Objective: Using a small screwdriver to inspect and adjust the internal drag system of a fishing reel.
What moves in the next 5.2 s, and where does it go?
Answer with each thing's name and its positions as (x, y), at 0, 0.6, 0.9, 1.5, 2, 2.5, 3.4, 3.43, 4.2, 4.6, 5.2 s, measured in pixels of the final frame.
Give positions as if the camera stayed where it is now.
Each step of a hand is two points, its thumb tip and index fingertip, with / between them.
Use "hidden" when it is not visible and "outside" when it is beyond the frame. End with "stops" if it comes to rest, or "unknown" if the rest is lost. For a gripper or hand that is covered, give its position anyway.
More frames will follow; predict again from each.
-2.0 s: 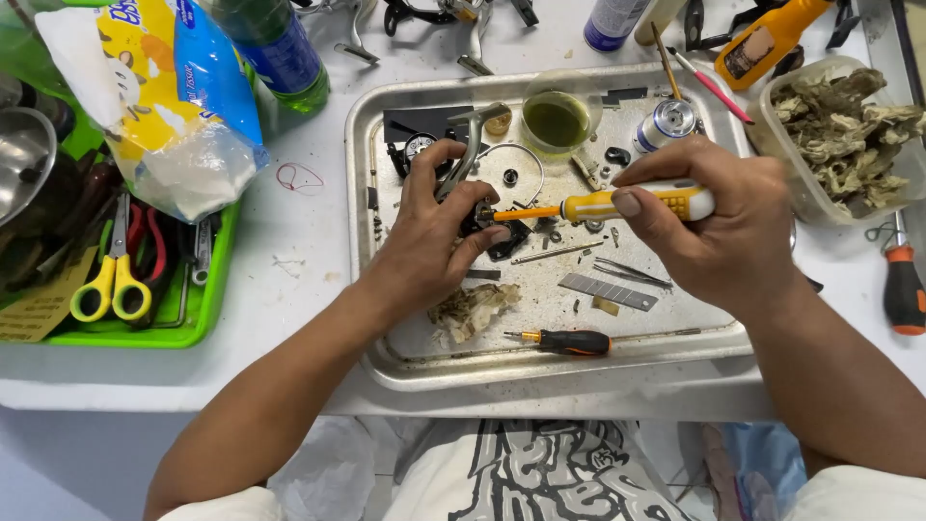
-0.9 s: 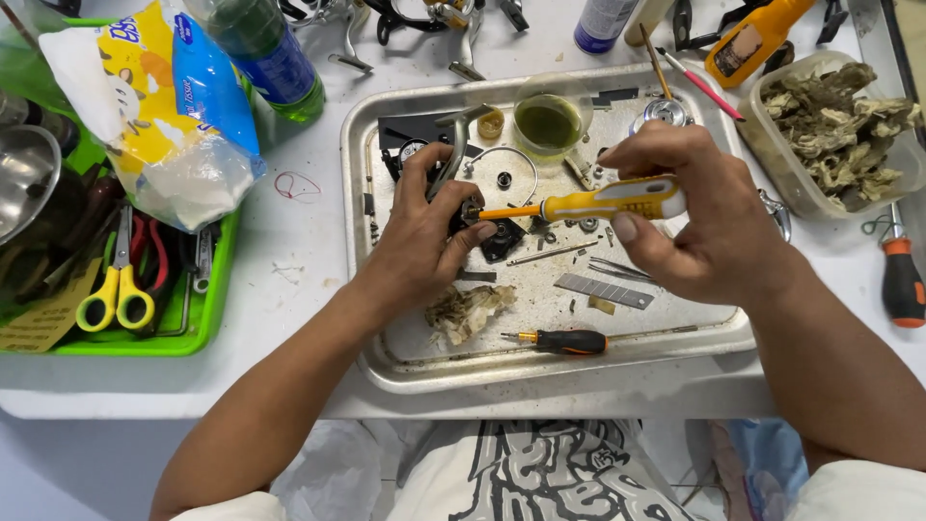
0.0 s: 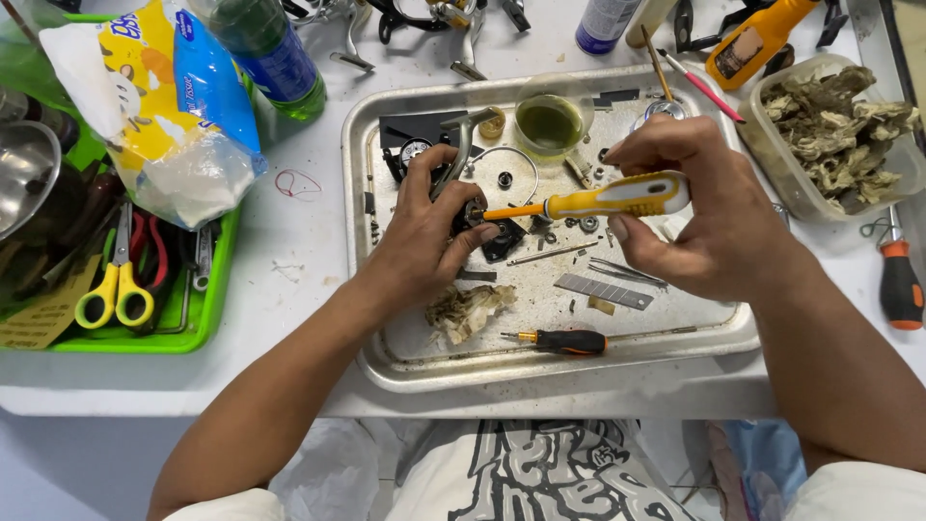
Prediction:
yellow and white screwdriver: (589, 203) (591, 194) (589, 195) (616, 193) (608, 193) (593, 207) (602, 209) stops
right hand: (613, 220)/(632, 158) (619, 205)/(633, 143) (615, 210)/(626, 153) (645, 199)/(655, 160) (618, 189)/(637, 163) (628, 226)/(612, 174) (650, 204)/(620, 150) (644, 203)/(625, 151) (630, 225)/(623, 154) (645, 201)/(621, 151) (637, 208)/(616, 162)

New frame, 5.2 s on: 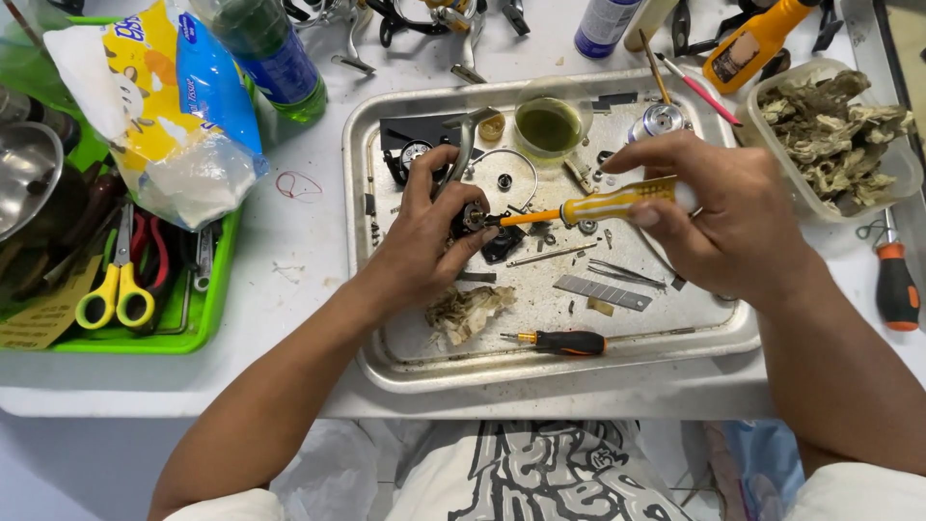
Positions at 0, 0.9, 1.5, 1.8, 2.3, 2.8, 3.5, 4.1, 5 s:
yellow and white screwdriver: (600, 207) (609, 206) (613, 191) (612, 191) (603, 198) (605, 191) (604, 195) (605, 193) (621, 194)
right hand: (636, 209)/(615, 164) (625, 221)/(631, 180) (634, 197)/(648, 168) (628, 203)/(645, 174) (630, 212)/(634, 159) (641, 204)/(648, 134) (633, 197)/(637, 129) (642, 200)/(642, 132) (660, 195)/(662, 157)

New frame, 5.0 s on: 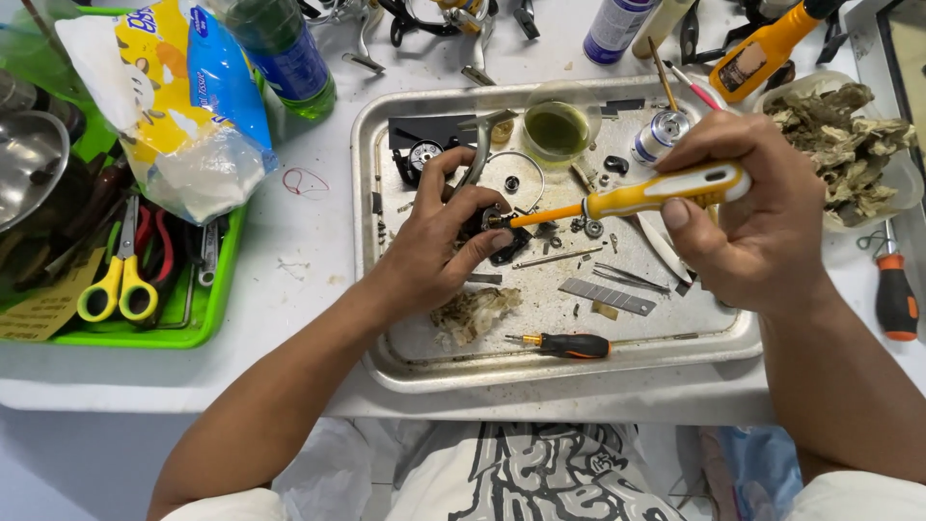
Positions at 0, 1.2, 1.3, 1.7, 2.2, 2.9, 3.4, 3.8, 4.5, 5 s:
yellow and white screwdriver: (632, 198) (610, 211) (612, 212) (609, 214) (613, 216) (615, 211) (613, 210) (618, 199) (678, 184) (585, 266)
fishing reel body with silver foot: (483, 214) (481, 220) (483, 220) (482, 218) (484, 221) (485, 223) (484, 222) (490, 225) (494, 225) (514, 253)
left hand: (506, 237)/(506, 211) (503, 241)/(498, 209) (505, 243)/(501, 212) (503, 239)/(496, 211) (504, 244)/(500, 214) (506, 246)/(503, 216) (506, 244)/(502, 216) (509, 254)/(508, 220) (505, 246)/(515, 215) (518, 287)/(541, 244)
right hand: (671, 200)/(674, 163) (645, 208)/(648, 167) (651, 228)/(641, 170) (664, 202)/(623, 166) (643, 235)/(644, 175) (660, 212)/(635, 172) (646, 228)/(647, 166) (634, 198)/(655, 157) (709, 180)/(742, 143) (536, 304)/(521, 239)

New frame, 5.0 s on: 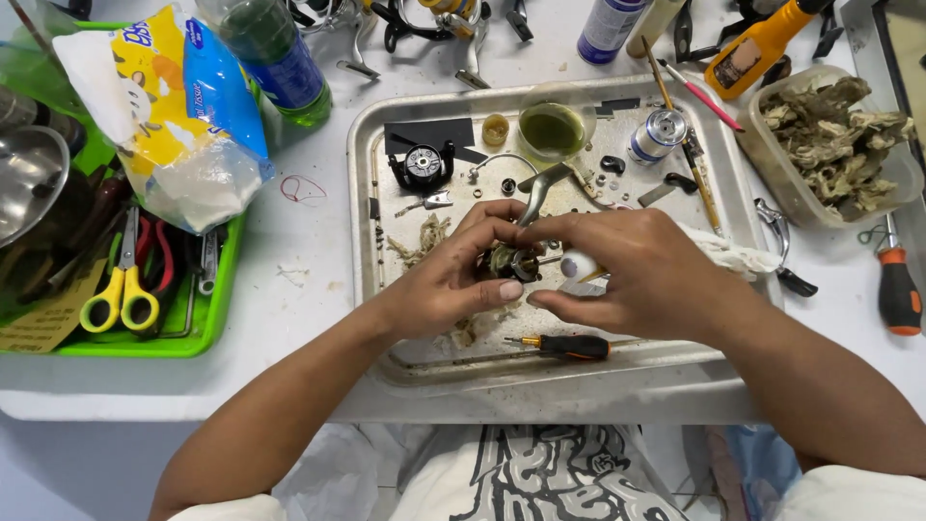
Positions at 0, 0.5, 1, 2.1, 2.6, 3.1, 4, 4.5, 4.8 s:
yellow and white screwdriver: (582, 266) (574, 264) (574, 273) (715, 205) (675, 216) (680, 225) (581, 272) stops
left hand: (515, 289)/(537, 245) (517, 285)/(533, 248) (514, 286)/(534, 249) (501, 272)/(524, 239) (504, 275)/(528, 245) (505, 280)/(526, 248) (521, 290)/(521, 239) stops
right hand: (534, 305)/(518, 241) (528, 286)/(522, 243) (527, 289)/(525, 248) (832, 161)/(782, 151) (754, 185)/(715, 167) (764, 190)/(726, 171) (522, 291)/(536, 257) (520, 298)/(537, 263) (518, 298)/(536, 261)

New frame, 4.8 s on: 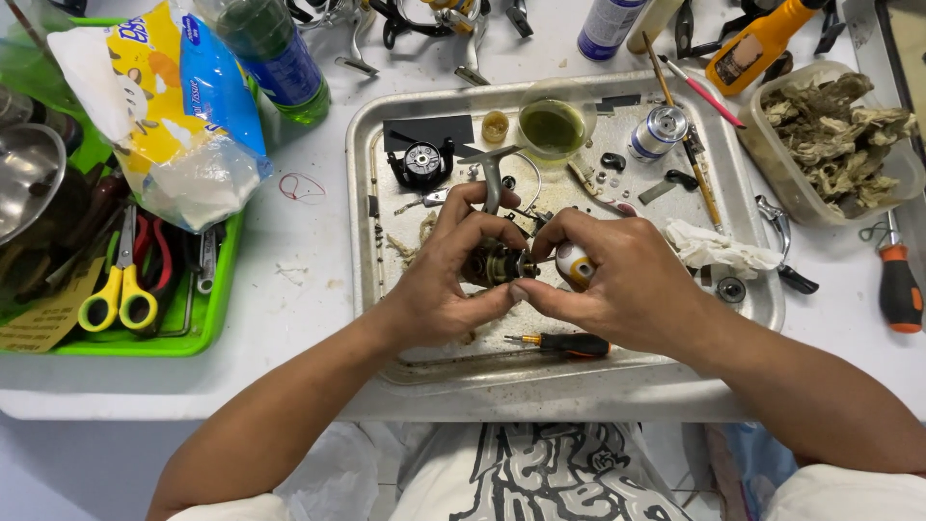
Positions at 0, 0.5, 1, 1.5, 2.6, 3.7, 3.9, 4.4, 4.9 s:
yellow and white screwdriver: (577, 266) (699, 206) (664, 187) (664, 188) (660, 208) (682, 194) (676, 193) (664, 200) (676, 193)
fishing reel body with silver foot: (496, 258) (489, 236) (495, 244) (495, 247) (495, 247) (491, 234) stops
left hand: (522, 290)/(522, 244) (507, 266)/(507, 223) (514, 273)/(514, 233) (515, 280)/(515, 237) (518, 278)/(517, 238) (504, 263)/(509, 224) (506, 268)/(510, 229) stops
right hand: (518, 295)/(536, 258) (760, 147)/(745, 125) (765, 155)/(748, 130) (749, 154)/(739, 133) (689, 194)/(685, 160) (733, 185)/(737, 147) (724, 182)/(730, 149) (712, 188)/(714, 158) (729, 180)/(731, 148)

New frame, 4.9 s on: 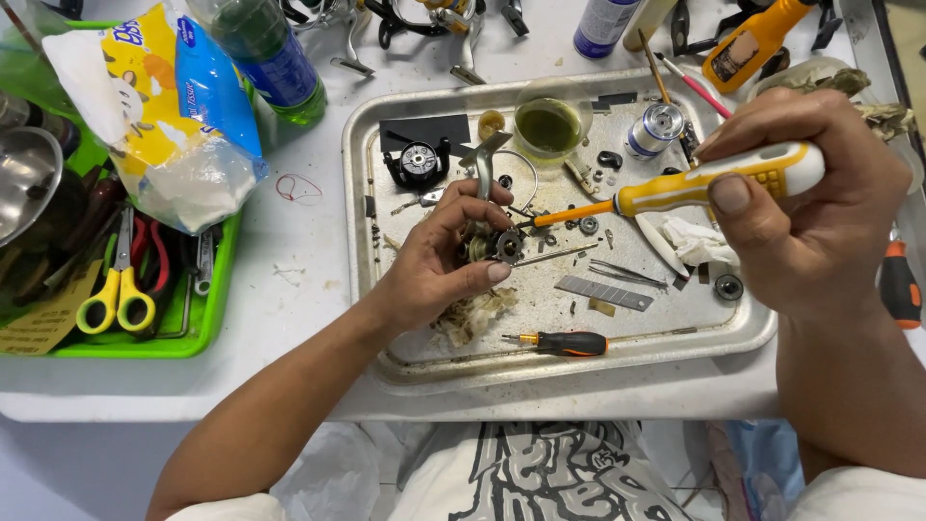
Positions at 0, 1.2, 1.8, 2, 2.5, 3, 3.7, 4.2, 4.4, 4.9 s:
yellow and white screwdriver: (671, 191) (663, 203) (659, 221) (660, 219) (658, 215) (688, 205) (652, 215) (652, 227) (652, 229) (650, 220)
right hand: (724, 177)/(727, 145) (706, 185)/(704, 157) (704, 238)/(688, 154) (702, 200)/(678, 158) (703, 236)/(682, 159) (733, 215)/(751, 158) (684, 208)/(696, 170) (707, 211)/(677, 180) (697, 244)/(688, 177) (692, 236)/(719, 162)

